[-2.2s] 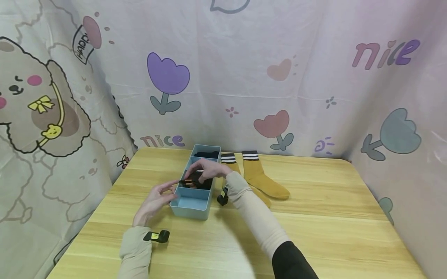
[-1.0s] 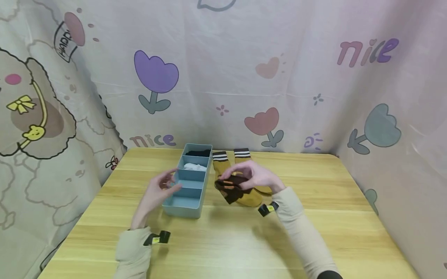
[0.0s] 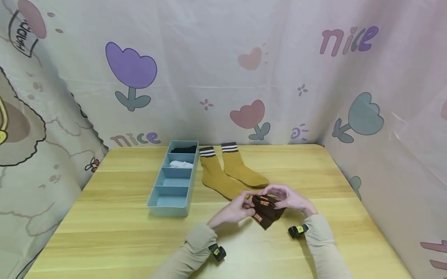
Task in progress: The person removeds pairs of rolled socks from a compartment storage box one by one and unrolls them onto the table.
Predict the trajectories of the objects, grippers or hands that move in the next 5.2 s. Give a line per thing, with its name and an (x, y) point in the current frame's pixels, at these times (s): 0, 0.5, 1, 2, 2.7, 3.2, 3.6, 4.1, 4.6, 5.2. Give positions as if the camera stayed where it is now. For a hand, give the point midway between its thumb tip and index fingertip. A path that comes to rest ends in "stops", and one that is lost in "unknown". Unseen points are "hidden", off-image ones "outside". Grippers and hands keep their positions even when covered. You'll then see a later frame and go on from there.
brown sock with orange trim: (267, 209) (274, 205) (278, 203) (285, 203) (288, 198) (288, 198) (287, 197) (287, 196) stops
left hand: (252, 205) (259, 206) (265, 208) (274, 210) (279, 211) stops
right hand: (266, 204) (275, 199) (280, 195) (286, 191) (285, 186) (284, 184) (283, 185) (283, 179) (281, 178) (279, 174)

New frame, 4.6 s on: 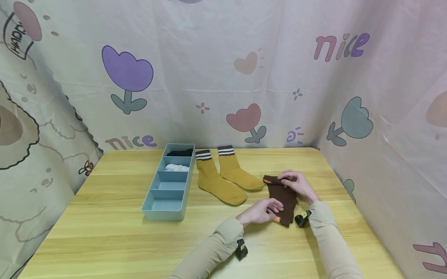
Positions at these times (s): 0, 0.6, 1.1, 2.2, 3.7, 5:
right hand: (276, 181) (275, 176) (273, 176) (273, 171) (270, 164) (278, 160)

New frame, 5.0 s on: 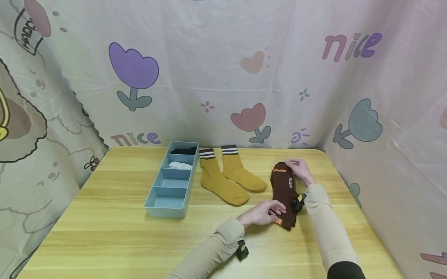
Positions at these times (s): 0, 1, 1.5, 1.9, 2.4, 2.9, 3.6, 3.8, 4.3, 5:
brown sock with orange trim: (284, 191) (293, 195) (293, 190) (303, 194) (299, 185) (288, 177) (273, 171) stops
left hand: (279, 217) (280, 209) (282, 203) (289, 204) (280, 181) (268, 168) (259, 170) (261, 172) (261, 169) (257, 163)
right hand: (282, 162) (293, 172) (311, 178) (326, 186) (327, 187) (313, 184) (291, 178) (290, 182) (289, 185) (284, 184)

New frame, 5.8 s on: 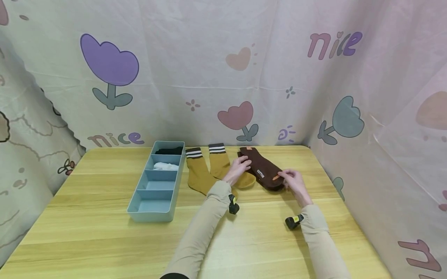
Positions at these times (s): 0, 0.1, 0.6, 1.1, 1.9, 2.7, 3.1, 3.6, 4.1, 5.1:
brown sock with orange trim: (262, 167) (264, 167) (279, 164) (287, 170) (281, 165) stops
left hand: (246, 158) (247, 158) (264, 156) (268, 158) (262, 164) (260, 161) (259, 161) (259, 163) (251, 164) (157, 173)
right hand: (276, 175) (279, 172) (297, 170) (302, 178) (283, 176) (285, 172) (282, 172) (278, 172) (268, 170) (222, 175)

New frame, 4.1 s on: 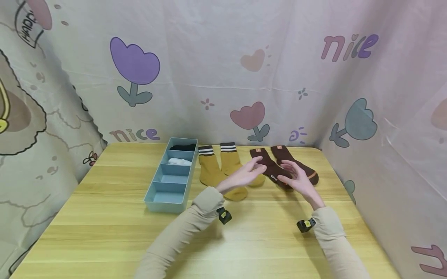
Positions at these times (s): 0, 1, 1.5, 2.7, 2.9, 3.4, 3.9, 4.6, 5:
left hand: (261, 162) (171, 167) (153, 173) (153, 184) stops
right hand: (277, 169) (233, 172) (208, 170) (174, 164) (171, 165) (168, 170) (167, 172) (167, 169) (169, 162)

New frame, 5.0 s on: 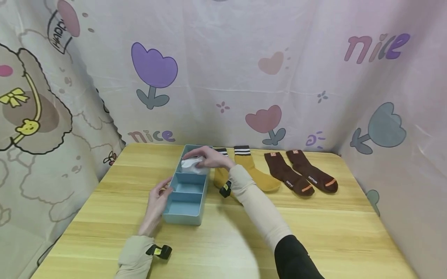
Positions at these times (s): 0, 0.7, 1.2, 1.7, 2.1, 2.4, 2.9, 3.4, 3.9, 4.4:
pair of white socks: (194, 165) (215, 193) (237, 220) (244, 229) (244, 230) (244, 234) (243, 236) (243, 239) (241, 244) (242, 245)
left hand: (166, 184) (162, 182) (188, 189) (225, 229) (226, 227) (225, 228) (223, 235) (223, 238) (218, 240) (227, 238)
right hand: (184, 164) (204, 190) (228, 222) (233, 231) (236, 231) (241, 232) (240, 230) (240, 231) (238, 236) (238, 233)

